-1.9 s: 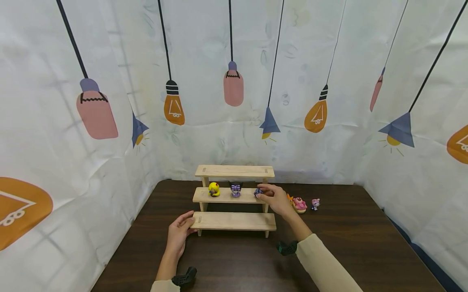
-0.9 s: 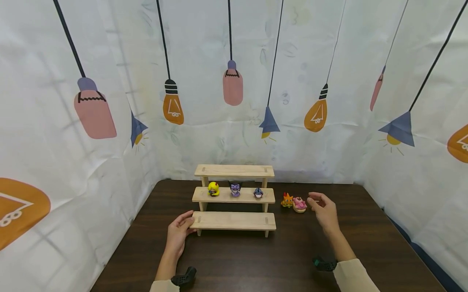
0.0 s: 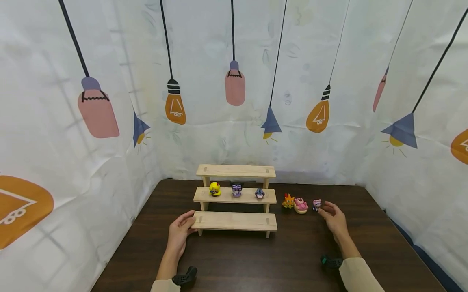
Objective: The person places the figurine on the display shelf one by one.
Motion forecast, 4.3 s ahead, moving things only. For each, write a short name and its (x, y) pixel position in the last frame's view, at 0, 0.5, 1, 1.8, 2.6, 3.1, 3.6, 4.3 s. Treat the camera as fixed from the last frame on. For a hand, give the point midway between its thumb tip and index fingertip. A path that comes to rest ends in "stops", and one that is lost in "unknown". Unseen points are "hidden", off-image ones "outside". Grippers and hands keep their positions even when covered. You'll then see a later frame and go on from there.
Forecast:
small white and purple figurine with pink hat: (317, 204) (317, 204) (317, 204) (316, 205) (316, 205) (317, 204) (316, 202) (303, 206)
right hand: (318, 207) (315, 206) (313, 204) (311, 205) (312, 206) (314, 203) (312, 201) (300, 205)

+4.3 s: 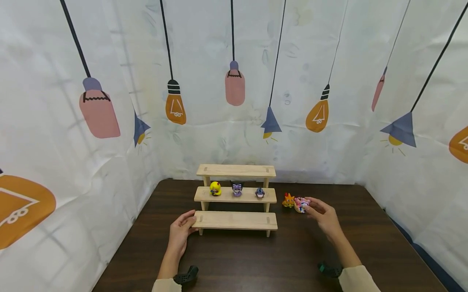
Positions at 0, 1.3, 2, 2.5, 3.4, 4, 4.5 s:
small white and purple figurine with pink hat: (303, 205) (263, 212) (242, 213) (229, 212) (218, 213) (214, 214) (213, 215)
right hand: (300, 204) (256, 212) (234, 213) (221, 212) (209, 212) (205, 213) (205, 215)

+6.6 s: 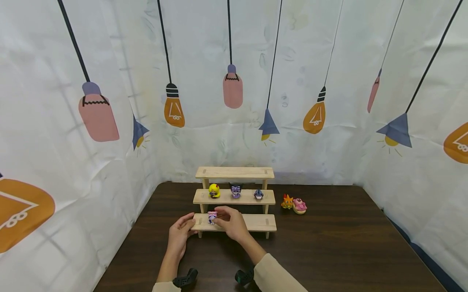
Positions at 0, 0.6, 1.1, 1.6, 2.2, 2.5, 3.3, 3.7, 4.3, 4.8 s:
right hand: (206, 217) (232, 228) (279, 217) (302, 208) (296, 205) (293, 203) (294, 206) (296, 205) (298, 206) (299, 209)

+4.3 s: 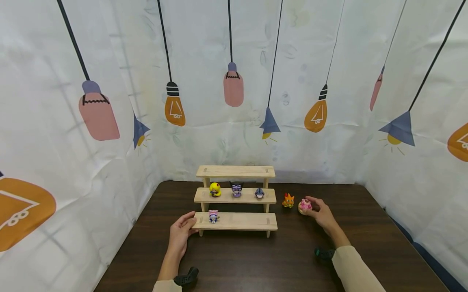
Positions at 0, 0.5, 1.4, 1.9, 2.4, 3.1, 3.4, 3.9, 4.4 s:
pink bear figurine on round base: (305, 207) (305, 210) (305, 212) (298, 212) (283, 214) (263, 217) (255, 218) (243, 219) (239, 220)
right hand: (299, 205) (300, 208) (299, 210) (293, 212) (275, 215) (254, 217) (246, 218) (233, 220) (228, 219)

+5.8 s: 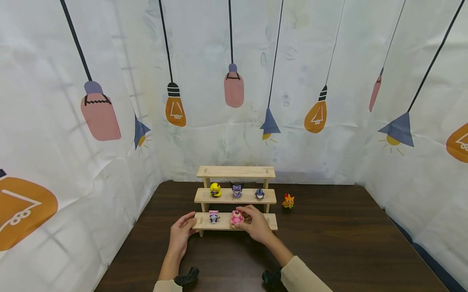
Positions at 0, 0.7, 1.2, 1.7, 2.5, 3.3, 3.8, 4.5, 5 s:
right hand: (228, 219) (227, 218) (237, 220) (264, 221) (290, 202) (285, 202) stops

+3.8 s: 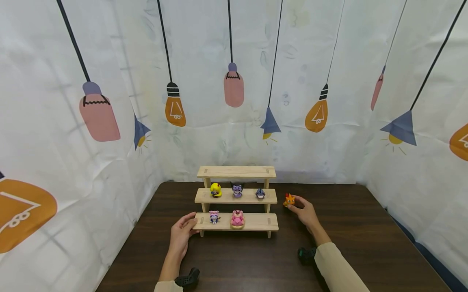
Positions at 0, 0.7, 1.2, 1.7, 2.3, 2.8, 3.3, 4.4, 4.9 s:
orange and yellow fox figurine: (290, 201) (290, 200) (290, 200) (290, 202) (291, 204) (291, 206) (286, 211) (266, 216) (262, 217)
right hand: (284, 202) (285, 202) (285, 201) (286, 202) (288, 205) (287, 207) (281, 213) (261, 220) (256, 220)

